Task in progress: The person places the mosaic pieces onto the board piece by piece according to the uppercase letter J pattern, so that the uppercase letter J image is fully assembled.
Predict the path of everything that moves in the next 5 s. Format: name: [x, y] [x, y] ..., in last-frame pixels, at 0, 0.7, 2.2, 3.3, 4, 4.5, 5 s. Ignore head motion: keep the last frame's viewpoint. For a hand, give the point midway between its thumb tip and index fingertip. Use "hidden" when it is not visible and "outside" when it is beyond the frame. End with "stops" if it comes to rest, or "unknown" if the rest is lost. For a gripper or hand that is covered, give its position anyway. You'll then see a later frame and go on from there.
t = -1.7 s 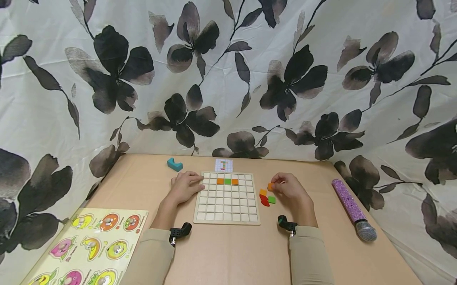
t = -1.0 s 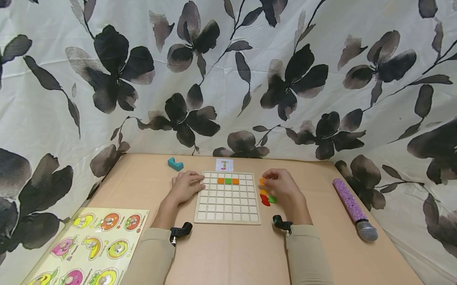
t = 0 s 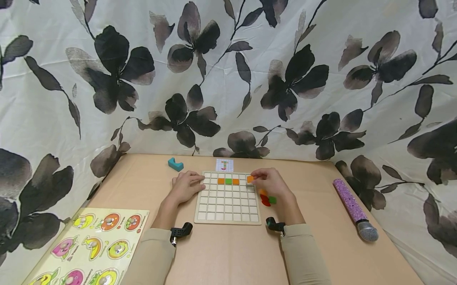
orange square mosaic tile: [251, 179] [241, 181] [229, 186] stops
right hand: [250, 180] [240, 181] [228, 187] [227, 188] [227, 189] [228, 186] [235, 179]

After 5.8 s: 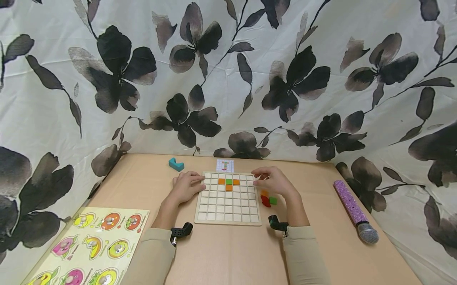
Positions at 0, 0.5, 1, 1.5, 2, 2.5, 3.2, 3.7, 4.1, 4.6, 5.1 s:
green square mosaic tile: [273, 201] [273, 201] [273, 201] [273, 201] [272, 200] [272, 199] [274, 197] [272, 194] [269, 190] [265, 188] [257, 187]
right hand: [251, 179] [262, 182] [267, 188] [270, 198] [270, 201] [270, 202] [273, 197] [272, 193] [270, 190] [267, 188] [257, 189]

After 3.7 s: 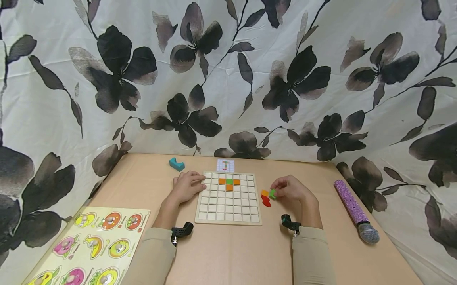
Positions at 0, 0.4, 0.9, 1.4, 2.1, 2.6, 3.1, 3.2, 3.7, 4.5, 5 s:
green square mosaic tile: [273, 194] [269, 190] [265, 188] [257, 187] [247, 186] [241, 187] [235, 190] [235, 190] [230, 193] stops
right hand: [272, 193] [270, 190] [267, 188] [257, 189] [247, 187] [240, 188] [235, 191] [234, 192] [230, 195] stops

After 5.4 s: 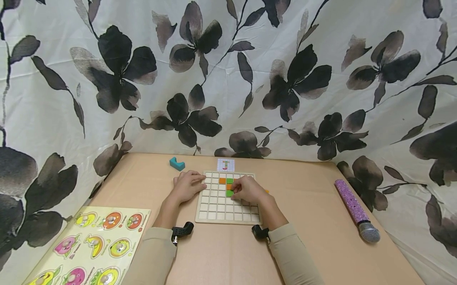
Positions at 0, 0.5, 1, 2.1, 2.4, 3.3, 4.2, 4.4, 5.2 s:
right hand: [229, 197] [231, 190] [238, 183] [258, 181] [262, 184] [264, 192] stops

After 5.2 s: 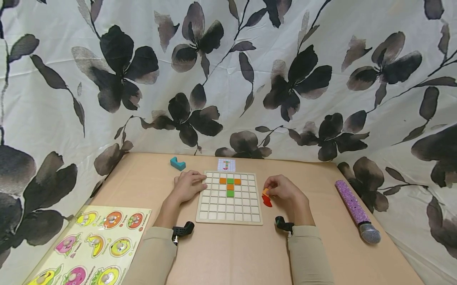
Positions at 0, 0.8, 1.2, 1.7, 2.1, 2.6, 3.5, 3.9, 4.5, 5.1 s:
light orange square mosaic tile: [266, 192] [264, 187] [262, 186] [259, 185] [253, 186] [246, 188] [235, 195] [234, 198] [231, 199] [230, 200]
right hand: [265, 192] [264, 187] [264, 187] [259, 187] [252, 188] [245, 189] [235, 197] [233, 200] [231, 202] [230, 203]

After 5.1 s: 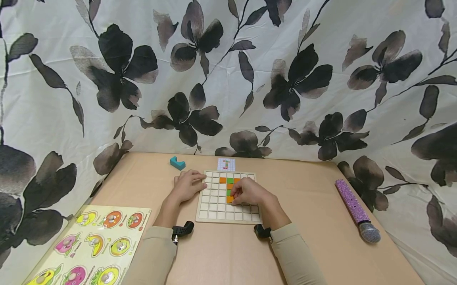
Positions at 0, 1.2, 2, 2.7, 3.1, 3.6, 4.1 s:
right hand: [230, 203] [230, 201] [242, 185] [255, 185] [259, 188] [263, 195] [263, 198]

